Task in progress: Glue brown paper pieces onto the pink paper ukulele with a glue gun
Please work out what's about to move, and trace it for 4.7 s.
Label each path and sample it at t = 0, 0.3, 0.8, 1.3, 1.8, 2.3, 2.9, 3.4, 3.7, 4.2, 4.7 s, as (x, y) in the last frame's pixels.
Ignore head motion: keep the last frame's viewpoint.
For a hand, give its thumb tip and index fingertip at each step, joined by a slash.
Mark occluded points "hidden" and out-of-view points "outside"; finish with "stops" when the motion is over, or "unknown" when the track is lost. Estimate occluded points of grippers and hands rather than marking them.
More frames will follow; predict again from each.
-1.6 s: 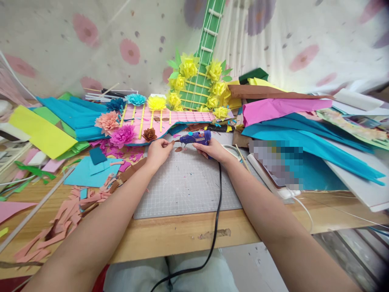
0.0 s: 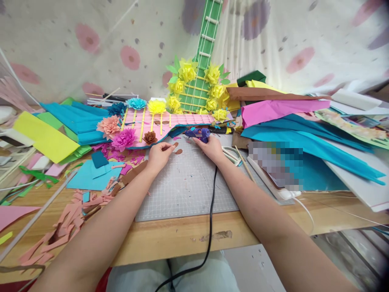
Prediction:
small brown paper piece: (175, 145) (176, 145) (177, 139) (182, 142) (183, 145) (156, 148) (151, 142) (152, 141) (152, 141) (152, 141) hidden
left hand: (176, 146)/(174, 149) (176, 146)/(175, 150) (179, 140)/(178, 142) (187, 145)/(184, 148) (153, 147)/(147, 130) (151, 139)/(147, 126) (149, 138)/(145, 125) (150, 138)/(145, 125) (152, 138)/(146, 126) (152, 147)/(153, 128) (149, 140)/(153, 125)
right hand: (192, 138)/(199, 143) (196, 136)/(205, 128) (183, 143)/(183, 142) (183, 143)/(185, 145) (181, 144)/(186, 146) (154, 149)/(162, 145) (152, 146)/(151, 144) (152, 143)/(153, 142) (155, 139)/(153, 139) (154, 142)/(162, 136) (194, 141)/(192, 137)

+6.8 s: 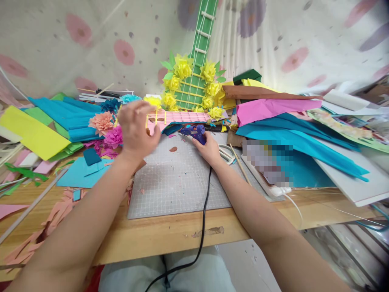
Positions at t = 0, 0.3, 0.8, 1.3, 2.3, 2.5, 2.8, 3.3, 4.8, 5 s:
blue glue gun: (196, 132) (196, 132) (197, 132) (196, 132) (196, 132) (196, 132) (196, 133) (196, 134) (195, 142) (195, 142)
left hand: (163, 131)/(160, 111) (152, 145)/(152, 112) (148, 138)/(152, 114) (150, 138)/(152, 118) (175, 150)/(173, 149) (175, 151)/(173, 149) (174, 149)/(172, 146) (176, 150)/(169, 144) (171, 146)/(165, 136) (171, 147)/(166, 136)
right hand: (192, 139)/(198, 136) (192, 140)/(198, 136) (192, 140)/(199, 136) (192, 139)/(198, 136) (192, 140)/(197, 137) (192, 139)/(196, 138) (192, 140)/(196, 137) (191, 141)/(196, 137) (188, 149)/(193, 150) (187, 148)/(193, 150)

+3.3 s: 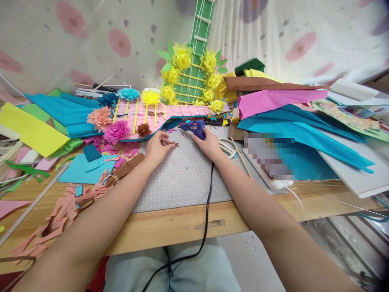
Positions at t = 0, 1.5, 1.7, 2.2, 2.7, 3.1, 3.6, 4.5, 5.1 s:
small brown paper piece: (170, 143) (168, 142) (168, 142) (169, 142) (169, 141) (168, 135) (174, 136) (180, 139) (164, 124)
left hand: (175, 145)/(169, 139) (170, 141)/(164, 131) (170, 142)/(165, 131) (170, 143)/(166, 131) (171, 142)/(168, 132) (169, 138)/(168, 138) (174, 135)/(175, 134) unknown
right hand: (191, 135)/(196, 131) (187, 143)/(193, 145) (187, 143)/(193, 144) (187, 142)/(193, 144) (192, 133)/(197, 141) (192, 132)/(198, 136) (185, 134)/(191, 127) (182, 140)/(184, 138) (167, 128)/(165, 120)

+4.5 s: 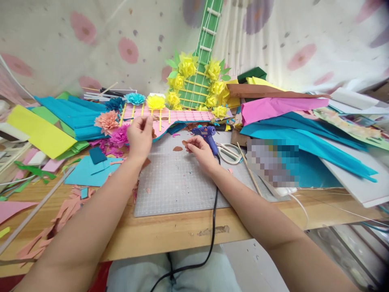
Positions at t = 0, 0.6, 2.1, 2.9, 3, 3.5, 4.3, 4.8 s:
small brown paper piece: (185, 144) (169, 129) (153, 132) (153, 133) (153, 133) (153, 131) hidden hidden
right hand: (187, 145)/(188, 143) (172, 133)/(170, 125) (158, 136)/(158, 130) (159, 139)/(156, 130) (158, 139)/(155, 130) (156, 136)/(154, 124) (219, 130)/(219, 126) (204, 134)/(206, 133)

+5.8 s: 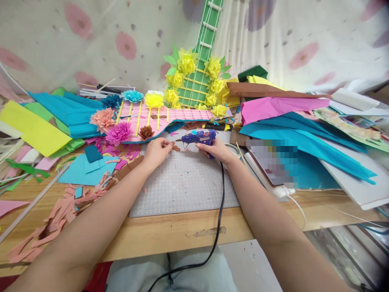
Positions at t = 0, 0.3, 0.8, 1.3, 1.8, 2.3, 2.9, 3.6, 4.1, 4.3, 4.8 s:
blue glue gun: (202, 138) (199, 140) (199, 140) (199, 138) (203, 131) stops
small brown paper piece: (173, 144) (173, 145) (173, 145) (173, 145) (172, 137) (168, 131) (162, 131) (165, 133) (162, 133) (165, 134) (166, 132)
left hand: (174, 143)/(171, 148) (174, 144)/(172, 149) (174, 144)/(172, 149) (173, 145)/(172, 148) (173, 138)/(171, 141) (171, 131)/(168, 136) (163, 134)/(164, 133) (167, 134)/(164, 138) (164, 132)/(162, 135) (167, 133)/(165, 136) (157, 135)/(158, 132)
right hand: (194, 145)/(201, 150) (192, 146)/(201, 151) (192, 146)/(202, 151) (193, 146)/(202, 151) (194, 135)/(200, 137) (191, 134)/(195, 130) (161, 131)/(166, 134) (164, 131)/(172, 130) (161, 131)/(165, 134) (164, 130)/(169, 133) (168, 132)/(170, 131)

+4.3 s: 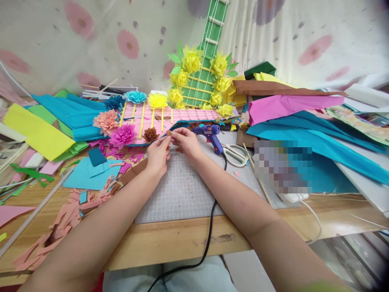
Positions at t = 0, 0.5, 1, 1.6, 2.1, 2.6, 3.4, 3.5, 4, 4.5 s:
small brown paper piece: (170, 135) (171, 134) (159, 134) (155, 137) (154, 137) (155, 137) (154, 138) (154, 138) hidden hidden
left hand: (172, 135)/(170, 138) (162, 136)/(162, 133) (153, 136)/(155, 138) (151, 138)/(155, 141) (150, 137)/(153, 139) (151, 137)/(154, 140) (151, 137)/(154, 140) (150, 137)/(154, 139) (151, 135)/(153, 134) (169, 134)/(174, 130)
right hand: (169, 132)/(174, 134) (173, 133)/(175, 132) (160, 134)/(163, 132) (159, 137)/(158, 134) (156, 137)/(156, 133) (160, 136)/(159, 129) (158, 139)/(155, 131) (157, 139)/(155, 131) (161, 130)/(159, 120) (230, 115)/(226, 120)

